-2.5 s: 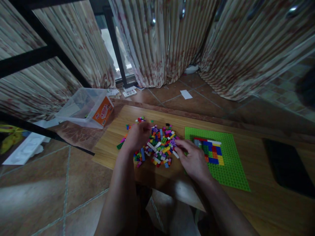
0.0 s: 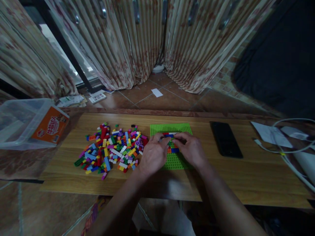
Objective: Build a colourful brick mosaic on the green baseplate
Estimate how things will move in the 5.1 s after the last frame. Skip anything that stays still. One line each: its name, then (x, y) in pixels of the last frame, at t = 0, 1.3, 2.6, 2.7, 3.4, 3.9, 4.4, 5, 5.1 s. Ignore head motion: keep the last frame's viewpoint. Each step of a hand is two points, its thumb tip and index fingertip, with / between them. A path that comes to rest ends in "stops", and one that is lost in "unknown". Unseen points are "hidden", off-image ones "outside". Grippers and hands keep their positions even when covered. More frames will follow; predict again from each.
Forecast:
left hand: (166, 146)/(171, 139) (155, 140)/(163, 134) (164, 147)/(161, 134) (164, 147)/(161, 134) (164, 148)/(160, 133) (164, 148)/(160, 133) (166, 151)/(161, 133) stops
right hand: (174, 140)/(173, 139) (173, 147)/(173, 145) (172, 148)/(174, 149) (172, 148)/(174, 149) (172, 147)/(173, 149) (173, 148)/(172, 149) (172, 150)/(173, 149) stops

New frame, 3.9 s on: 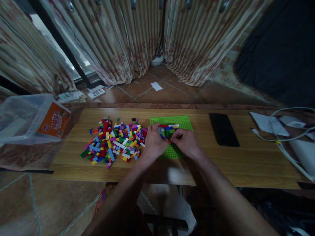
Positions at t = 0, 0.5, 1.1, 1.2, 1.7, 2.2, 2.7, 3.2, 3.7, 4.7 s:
lime green brick: hidden hidden hidden hidden hidden hidden hidden hidden (182, 141) (155, 134)
small light purple brick: hidden hidden hidden hidden hidden hidden hidden (149, 127) (168, 138) (175, 128)
left hand: (164, 139)/(159, 125) (165, 142)/(160, 125) (165, 143)/(160, 126) (164, 143)/(160, 126) (144, 137)/(144, 131) (134, 138)/(139, 137) (144, 137)/(146, 137) (151, 127)/(152, 129) (168, 132)/(166, 141) (161, 133)/(161, 131)
right hand: (172, 139)/(171, 140) (171, 141)/(173, 140) (171, 141)/(172, 140) (172, 141)/(172, 140) (180, 128)/(181, 130) (180, 125)/(181, 127) (175, 127)/(176, 130) (174, 128)/(173, 130) (169, 139)/(166, 137) (177, 129)/(172, 128)

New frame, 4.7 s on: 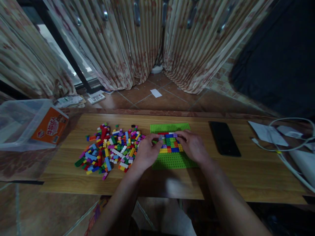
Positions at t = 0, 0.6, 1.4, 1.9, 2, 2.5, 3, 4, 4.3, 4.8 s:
red brick: (146, 140) (146, 140) (146, 140) (146, 140) (146, 140) (146, 140) (148, 138) (165, 137) stops
left hand: (161, 141)/(162, 139) (161, 142)/(163, 139) (161, 143)/(162, 139) (161, 142)/(162, 139) (161, 142)/(162, 139) (132, 138)/(137, 133) (147, 141)/(150, 141) (155, 135)/(156, 133) (156, 137)/(158, 134) (158, 139)/(160, 138)
right hand: (178, 137)/(173, 136) (177, 137)/(171, 134) (177, 133)/(179, 128) unknown

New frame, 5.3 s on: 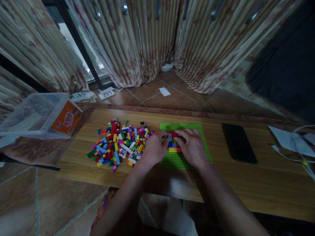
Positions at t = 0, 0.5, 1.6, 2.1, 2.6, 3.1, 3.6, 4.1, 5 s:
left hand: (167, 139)/(169, 136) (168, 140)/(174, 136) (169, 141)/(174, 137) (169, 144)/(173, 138) (171, 144)/(172, 140) (161, 138)/(165, 128) (167, 142)/(169, 130) (154, 132)/(158, 123) (48, 133)/(45, 132)
right hand: (174, 137)/(172, 133) (175, 138)/(174, 134) (179, 134)/(179, 128) unknown

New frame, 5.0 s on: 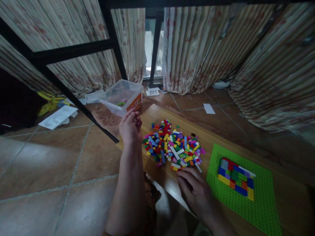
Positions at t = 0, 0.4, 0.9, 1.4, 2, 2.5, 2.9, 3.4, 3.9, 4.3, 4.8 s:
small red brick piece: hidden hidden hidden hidden hidden hidden hidden (168, 125) (183, 128) hidden hidden
left hand: (136, 112)/(134, 110) (126, 113)/(125, 111) (124, 113)/(123, 110) (124, 112)/(123, 111) (125, 111)/(123, 110) (128, 111)/(127, 109) (130, 111)/(129, 109) (136, 109)/(136, 109) (186, 131)/(182, 137) (202, 137)/(200, 145) (204, 139)/(201, 148)
right hand: (181, 178)/(177, 174) (167, 158)/(164, 154) (153, 146)/(155, 139) (168, 135)/(166, 131) (170, 128)/(165, 129) (174, 133)/(172, 134) (165, 127)/(170, 124) (167, 126)/(169, 125) (186, 125)/(185, 125) (209, 135)/(198, 142) (210, 137)/(196, 141)

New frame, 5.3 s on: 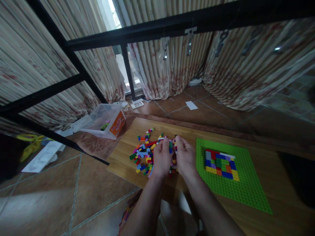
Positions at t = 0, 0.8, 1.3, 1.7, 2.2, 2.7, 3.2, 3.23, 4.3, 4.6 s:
orange brick: (143, 138) (143, 138) (143, 138) (143, 138) (143, 138) (142, 137) (142, 135) (142, 135) (252, 157) (239, 159)
left hand: (167, 137)/(170, 147) (166, 141)/(167, 147) (173, 142)/(174, 150) (166, 143)/(165, 152) (164, 144)/(162, 150) (141, 141)/(144, 137) (141, 137)/(142, 137) (144, 137)/(145, 137) (214, 160)/(212, 159) (213, 158)/(213, 158)
right hand: (177, 136)/(172, 144) (172, 135)/(169, 144) (173, 135)/(172, 145) (171, 138)/(172, 147) (169, 143)/(173, 146) (174, 141)/(172, 143) (180, 139)/(177, 141) (181, 139)/(178, 141) (251, 162)/(247, 156) (240, 164)/(234, 159)

